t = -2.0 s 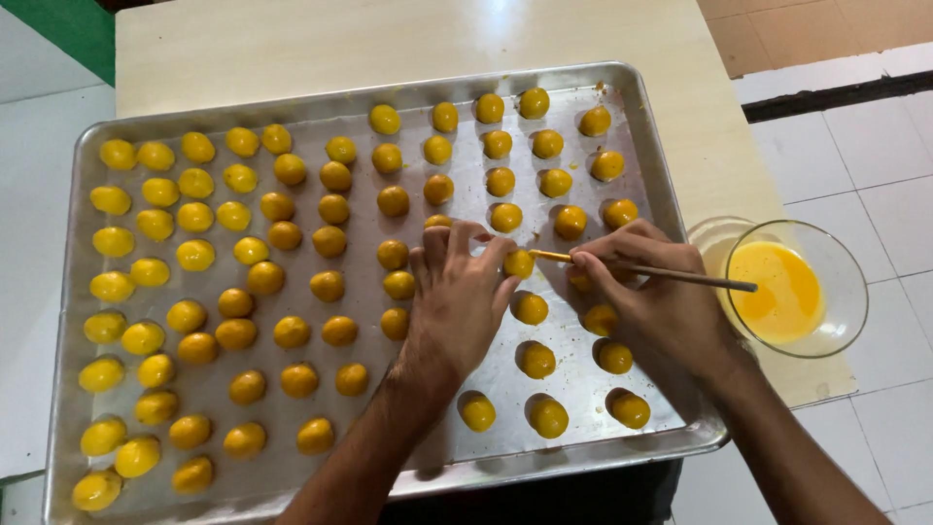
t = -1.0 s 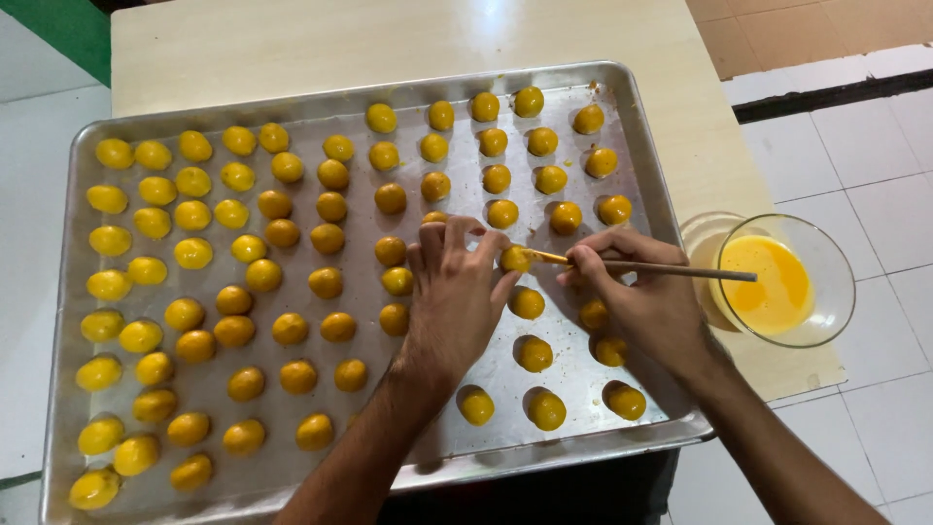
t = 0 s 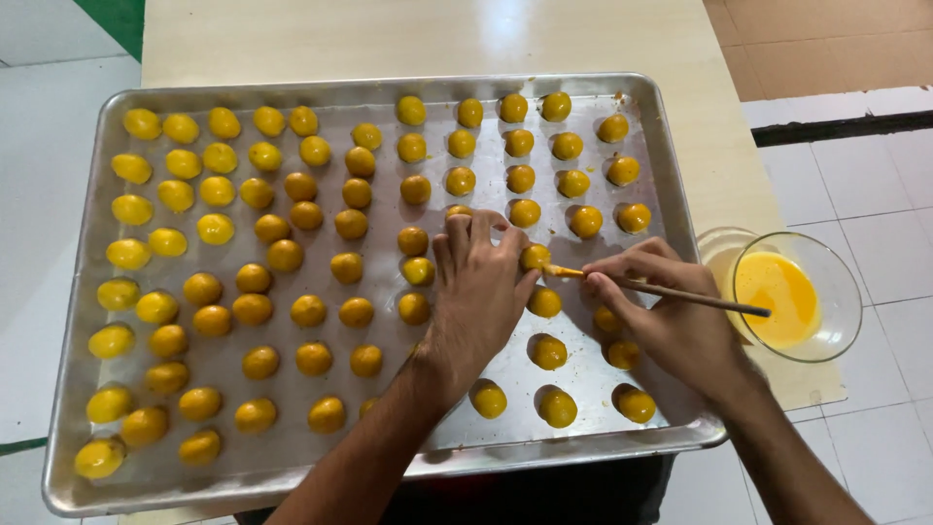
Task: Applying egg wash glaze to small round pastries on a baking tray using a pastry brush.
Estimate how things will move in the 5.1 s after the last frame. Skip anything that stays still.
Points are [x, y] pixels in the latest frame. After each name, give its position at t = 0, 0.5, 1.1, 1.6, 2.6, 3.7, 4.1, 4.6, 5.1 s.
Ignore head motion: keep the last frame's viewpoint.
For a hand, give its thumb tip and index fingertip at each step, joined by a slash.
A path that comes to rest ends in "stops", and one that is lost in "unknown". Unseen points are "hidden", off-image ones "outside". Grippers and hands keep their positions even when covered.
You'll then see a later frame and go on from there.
wooden-handled pastry brush: [656, 290] [661, 294] [657, 292] [656, 300] [648, 291] [650, 286] [901, 331] outside outside
left hand: [532, 274]/[519, 250] [532, 274]/[519, 249] [532, 273]/[516, 250] [516, 272]/[542, 255] [515, 275]/[528, 252] [522, 278]/[521, 253] [526, 285]/[522, 244] [523, 287]/[536, 243] [525, 286]/[536, 247]
right hand: [585, 280]/[576, 266] [594, 286]/[586, 274] [588, 279]/[584, 260] [586, 292]/[574, 279] [589, 299]/[564, 284] [585, 293]/[565, 275] [816, 287]/[813, 285] [865, 322]/[857, 322] outside

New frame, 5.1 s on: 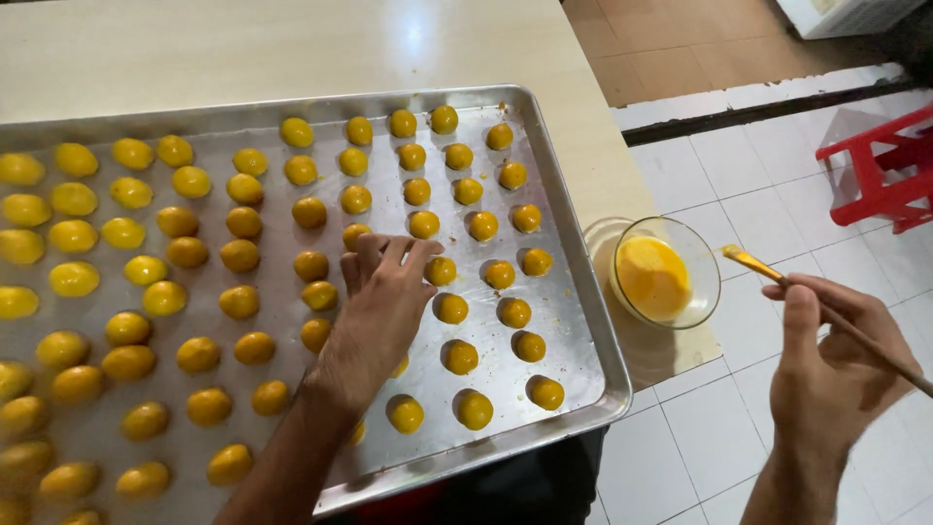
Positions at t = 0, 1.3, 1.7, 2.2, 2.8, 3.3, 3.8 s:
wooden-handled pastry brush: [834, 316] [756, 326] [761, 327] [564, 314] [542, 287] stops
left hand: [434, 293]/[440, 254] [421, 285]/[439, 253] [407, 286]/[440, 250] [415, 286]/[448, 261] stops
right hand: [801, 279]/[800, 280] [704, 288]/[700, 285] [701, 287]/[705, 275] [506, 311]/[503, 290] [488, 297]/[478, 287] [491, 294]/[481, 284] [489, 287]/[481, 282]

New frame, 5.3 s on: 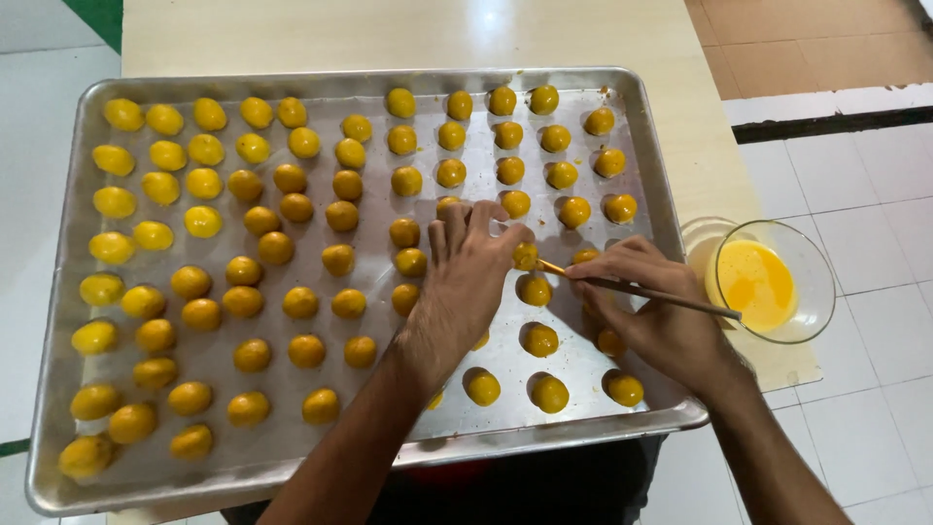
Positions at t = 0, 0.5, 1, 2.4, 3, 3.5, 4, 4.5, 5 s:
wooden-handled pastry brush: [637, 290] [638, 297] [636, 306] [646, 290] [650, 288] [650, 279] [658, 286] [651, 289] [630, 284]
left hand: [507, 263]/[519, 245] [509, 259]/[525, 246] [510, 261]/[524, 245] [485, 262]/[525, 254] [475, 259]/[522, 246] [525, 264]/[533, 249] [534, 267]/[532, 250] [532, 268]/[533, 248] [524, 263]/[523, 247]
right hand: [576, 285]/[566, 275] [587, 290]/[571, 283] [591, 297]/[566, 288] [608, 292]/[588, 271] [604, 292]/[582, 271] [614, 285]/[596, 264] [611, 290]/[596, 270] [604, 286]/[591, 269] [589, 292]/[571, 268]

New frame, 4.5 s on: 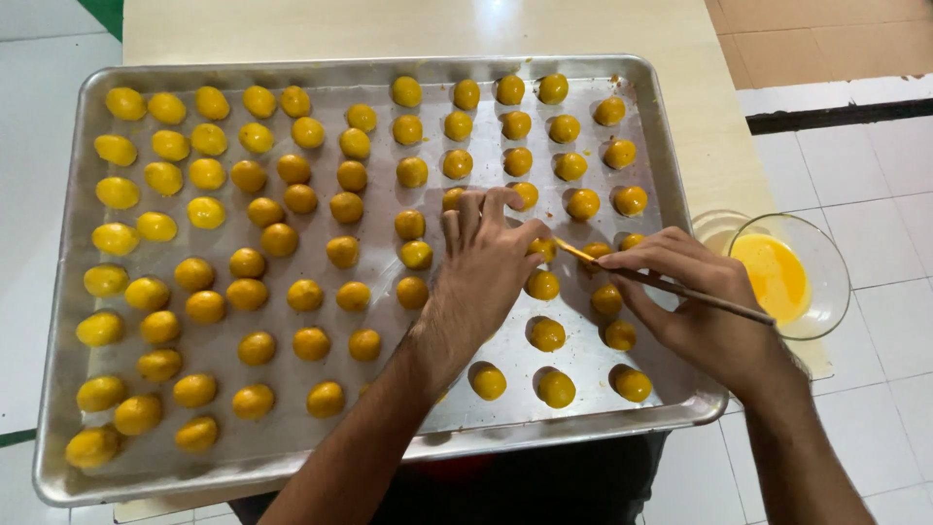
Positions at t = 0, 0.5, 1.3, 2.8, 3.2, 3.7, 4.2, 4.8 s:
wooden-handled pastry brush: [663, 284] [641, 278] [727, 272] [891, 352] [907, 349] [897, 344] [902, 350] [898, 343]
left hand: [540, 261]/[541, 241] [532, 256]/[531, 240] [522, 257]/[519, 235] [500, 237]/[515, 218] [493, 236]/[510, 212] [468, 221]/[520, 190] [517, 206]/[537, 185] [517, 223]/[523, 186]
right hand: [615, 280]/[601, 263] [599, 286]/[581, 261] [660, 268]/[653, 251] [833, 318]/[832, 311] [858, 316]/[856, 306] [862, 313]/[858, 309] [849, 311]/[846, 309] [827, 311]/[827, 302]

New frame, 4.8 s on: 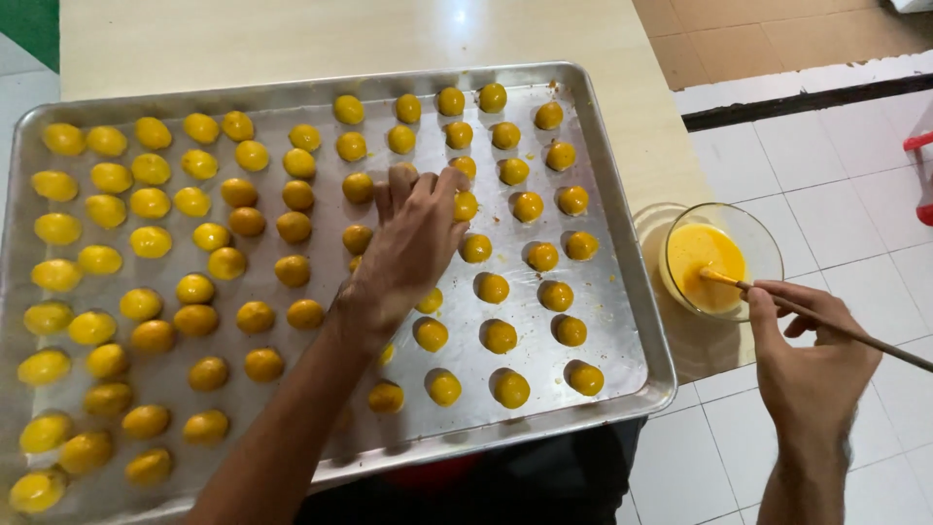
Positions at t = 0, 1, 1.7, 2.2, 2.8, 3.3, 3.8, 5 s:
wooden-handled pastry brush: [821, 316] [837, 290] [823, 322] [819, 329] [834, 345] [849, 366] [852, 371] [842, 356]
round yellow pastry: [462, 206] [470, 244] [468, 208] stops
left hand: [464, 229]/[465, 192] [478, 267]/[474, 230] [480, 219]/[470, 195] [501, 218]/[481, 189] [606, 271]/[586, 233] [605, 282]/[606, 269] [597, 289]/[604, 297] [431, 216]/[454, 202]
right hand: [757, 291]/[757, 283] [818, 275]/[822, 269] [796, 294]/[795, 290] [786, 302]/[784, 296] [793, 309]/[793, 302] [796, 317]/[797, 310] [801, 322]/[799, 315] [792, 306]/[792, 304]

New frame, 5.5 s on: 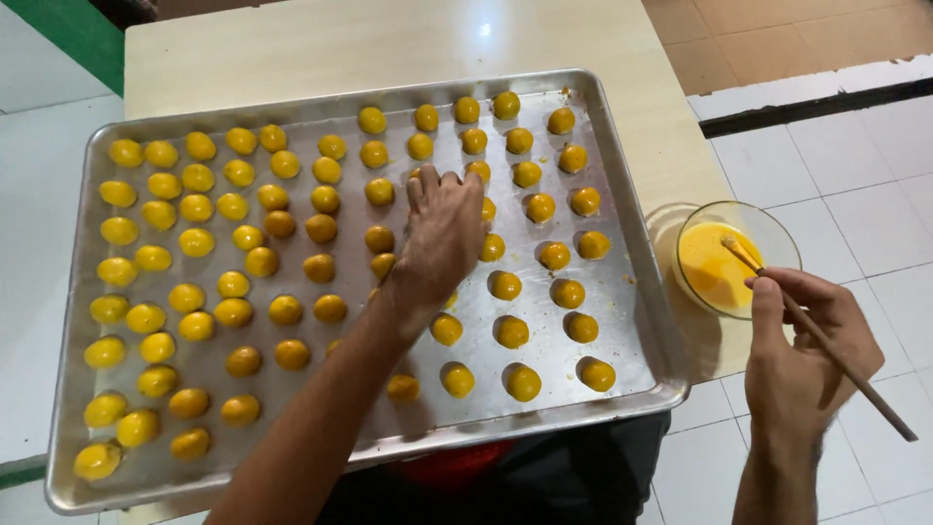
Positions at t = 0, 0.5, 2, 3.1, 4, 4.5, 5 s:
wooden-handled pastry brush: [816, 335] [773, 312] [676, 401] [659, 409] [675, 389] [674, 389] [666, 393]
round yellow pastry: [484, 210] [474, 196] [479, 355] [480, 358] [483, 341] [504, 310] [501, 315]
left hand: [485, 219]/[474, 207] [480, 215]/[467, 199] [487, 384]/[472, 333] [484, 386]/[448, 323] [486, 369]/[461, 315] [510, 335]/[496, 300] [506, 335]/[494, 300]
right hand: [767, 278]/[769, 276] [707, 260]/[713, 254] [609, 365]/[605, 356] [583, 377]/[579, 371] [605, 362]/[602, 348] [587, 356]/[584, 336] [584, 368]/[576, 342]

